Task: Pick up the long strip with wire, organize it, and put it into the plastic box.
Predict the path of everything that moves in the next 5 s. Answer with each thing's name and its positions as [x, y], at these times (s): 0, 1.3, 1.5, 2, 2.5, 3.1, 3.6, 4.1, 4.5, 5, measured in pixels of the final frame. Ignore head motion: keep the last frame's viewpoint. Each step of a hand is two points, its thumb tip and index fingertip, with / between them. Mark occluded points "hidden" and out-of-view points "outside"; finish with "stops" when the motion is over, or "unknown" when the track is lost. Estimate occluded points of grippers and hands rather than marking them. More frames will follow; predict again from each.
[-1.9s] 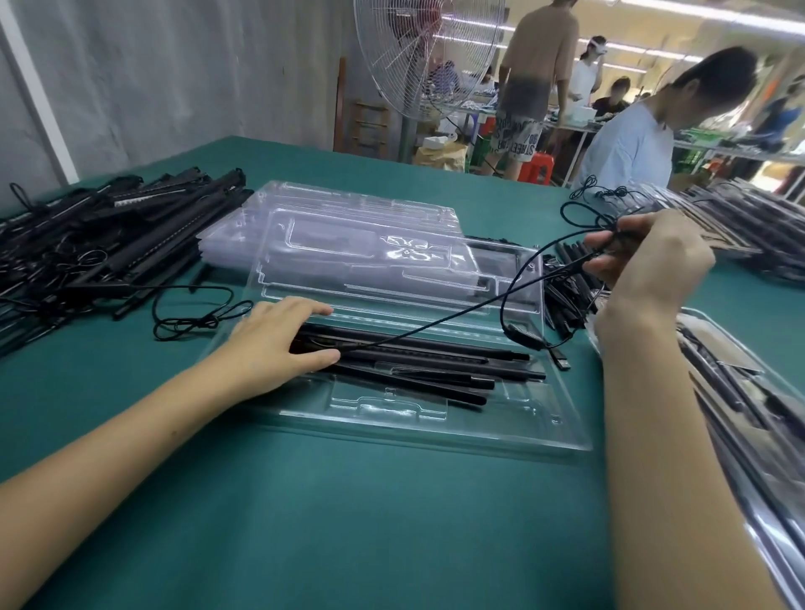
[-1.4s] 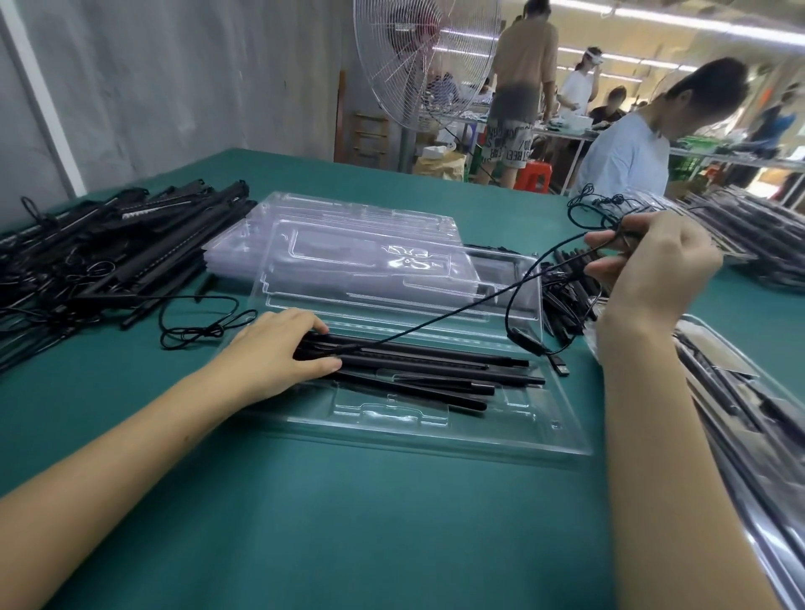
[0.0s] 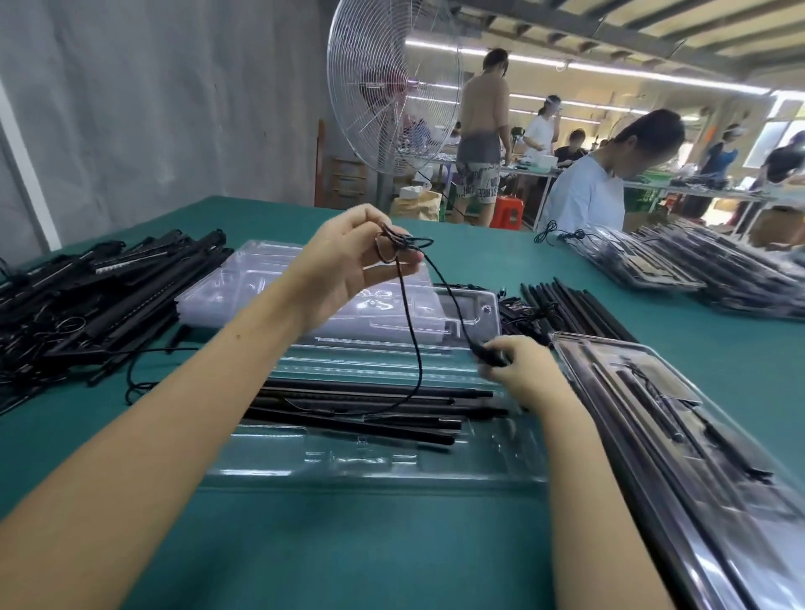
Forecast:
black light strip with cable and inline switch: [352, 410] [358, 418] [372, 418] [341, 412] [339, 416] [351, 414] stops
left hand: [382, 235]/[393, 239] [377, 372]/[395, 379] [364, 414]/[376, 407] [346, 425]/[366, 412] [332, 353]/[353, 374] [342, 446]/[332, 439] [357, 455]/[355, 440] [353, 458]/[360, 438] [319, 465]/[338, 447] [327, 471]/[337, 452]
right hand: [481, 370]/[475, 351] [420, 414]/[427, 404] [403, 442]/[404, 434] [348, 454]/[372, 433] [320, 338]/[359, 330] [387, 465]/[388, 448] [374, 455]/[371, 446] [367, 460]/[374, 449] [370, 453]/[390, 451] [367, 451]/[383, 455]

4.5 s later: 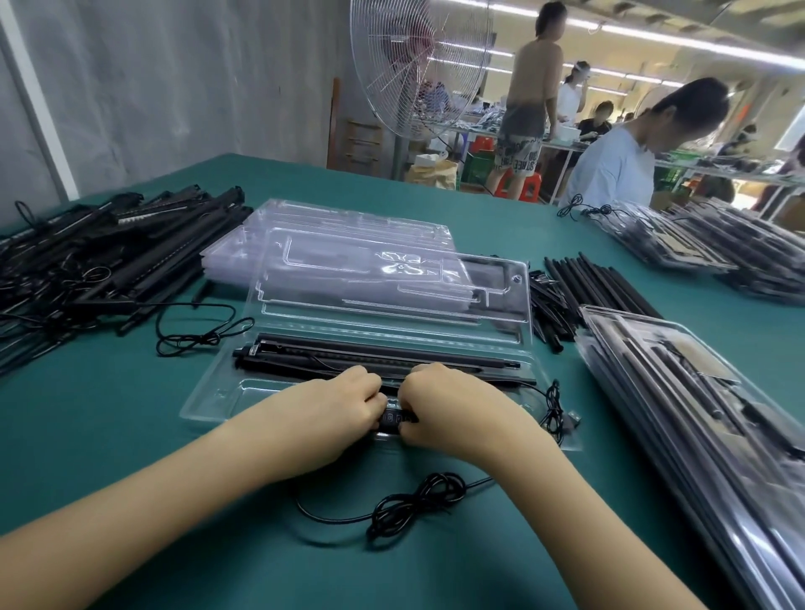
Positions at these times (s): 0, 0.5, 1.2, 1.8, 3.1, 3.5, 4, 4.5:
black light strip with cable and inline switch: [384, 370] [383, 370] [382, 371] [389, 373] [341, 362] [337, 354] [336, 356] [328, 357]
left hand: [350, 424]/[369, 407] [357, 430]/[368, 412] [387, 410]/[396, 394] [385, 434]/[380, 413] [452, 373]/[462, 377] [438, 395]/[450, 366] [433, 400]/[438, 367] [437, 397]/[423, 389]
right hand: [403, 414]/[426, 413] [399, 413]/[417, 416] [402, 410]/[406, 412] [392, 428]/[399, 411] [584, 418]/[579, 421] [566, 381]/[558, 364] [551, 356]/[561, 343] [544, 398]/[530, 390]

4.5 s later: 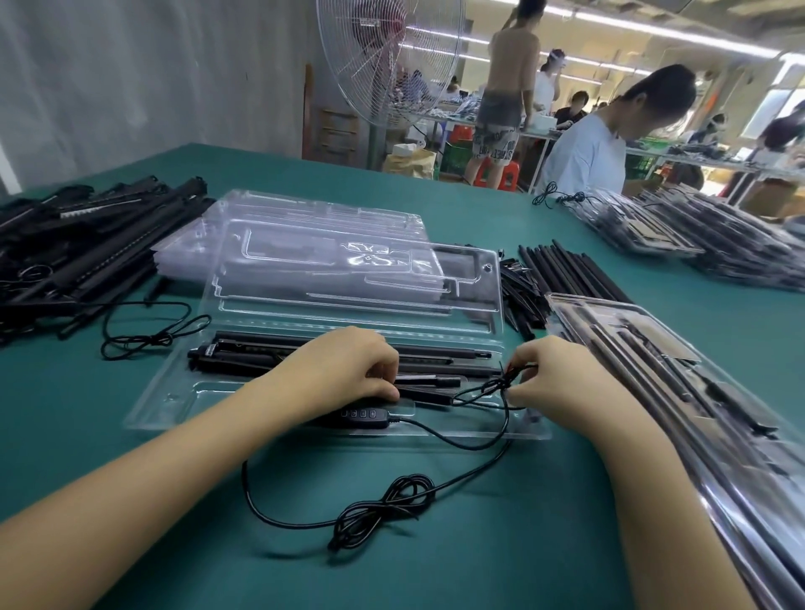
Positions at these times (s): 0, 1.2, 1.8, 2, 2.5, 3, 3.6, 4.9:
black light strip with cable and inline switch: [289, 353] [298, 360] [297, 360] [300, 360] [305, 360] [325, 363] [315, 359] [339, 376]
left hand: [405, 390]/[391, 383] [451, 411]/[381, 382] [427, 389]/[392, 372] [429, 387]/[408, 358] [437, 386]/[412, 340] [436, 389]/[421, 361] [407, 400]/[441, 400] unknown
right hand: [512, 387]/[499, 380] [435, 387]/[470, 415] [459, 403]/[451, 384] [468, 403]/[474, 400] [457, 379]/[475, 401] [491, 403]/[477, 403] [446, 422]/[471, 405] [447, 421]/[476, 402]

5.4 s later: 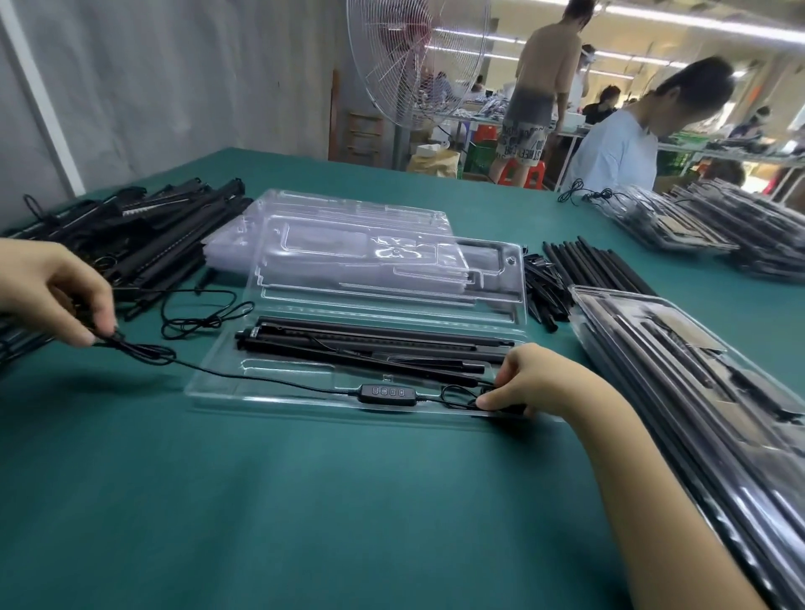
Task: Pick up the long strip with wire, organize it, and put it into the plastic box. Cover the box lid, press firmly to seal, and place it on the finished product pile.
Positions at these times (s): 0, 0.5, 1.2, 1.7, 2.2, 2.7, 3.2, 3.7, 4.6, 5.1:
black light strip with cable and inline switch: [367, 357] [372, 358] [383, 350] [382, 347] [379, 349] [377, 345] [378, 347] [376, 349] [344, 340] [363, 340]
clear plastic clamshell box: [384, 326] [384, 326] [384, 326] [384, 326] [384, 326] [391, 319] [393, 318] [383, 339] [364, 353] [373, 353]
right hand: [472, 406]/[501, 393] [471, 407]/[500, 390] [472, 409]/[510, 392] [478, 407]/[506, 393] [518, 389]/[503, 390] [548, 269]/[529, 285] [614, 230]/[543, 272] [559, 349]/[538, 348] [454, 379]/[498, 351] [558, 367]/[547, 360]

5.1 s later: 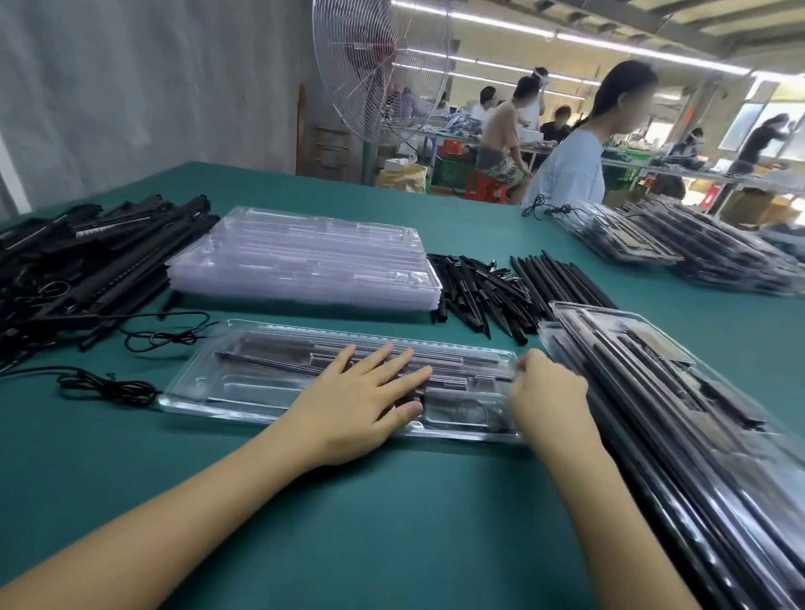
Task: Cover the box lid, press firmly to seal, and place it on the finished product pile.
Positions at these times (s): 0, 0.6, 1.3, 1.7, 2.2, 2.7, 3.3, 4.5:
black light strip with cable and inline switch: [340, 362] [322, 348] [312, 350] [305, 340] [295, 346] [290, 341] [288, 341] [305, 343]
clear plastic clamshell box: [352, 380] [336, 362] [320, 359] [318, 353] [303, 353] [298, 348] [295, 348] [312, 344]
left hand: [421, 406]/[436, 358] [385, 412]/[405, 347] [370, 414]/[391, 347] [373, 383]/[350, 357] [371, 370]/[344, 355] [362, 365]/[335, 355] [358, 371]/[330, 360] [473, 359]/[471, 372]
right hand: [530, 381]/[520, 374] [482, 368]/[490, 394] [467, 396]/[468, 397] [467, 403]/[472, 394] [449, 376]/[459, 379] [448, 373]/[452, 374] [455, 380]/[455, 376] [460, 367]/[470, 367]

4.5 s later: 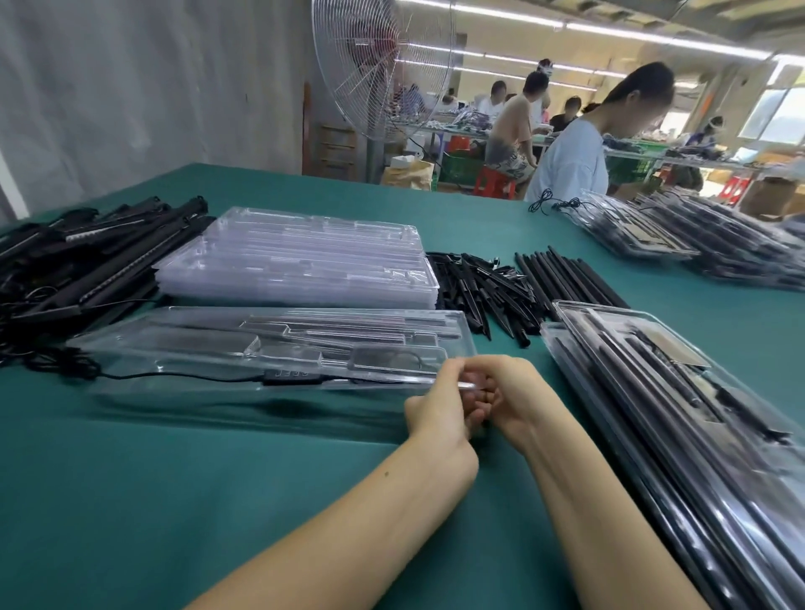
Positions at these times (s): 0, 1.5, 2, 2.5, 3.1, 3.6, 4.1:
left hand: [467, 364]/[465, 378] [468, 384]/[460, 388] [460, 373]/[461, 387] [451, 371]/[458, 384] [442, 366]/[451, 389] [448, 369]/[455, 387] [450, 363]/[461, 382]
right hand: [454, 372]/[464, 373] [451, 380]/[473, 379] [450, 355]/[470, 378] [445, 365]/[466, 384] [429, 367]/[438, 371] [431, 368]/[444, 378] [436, 361]/[434, 380]

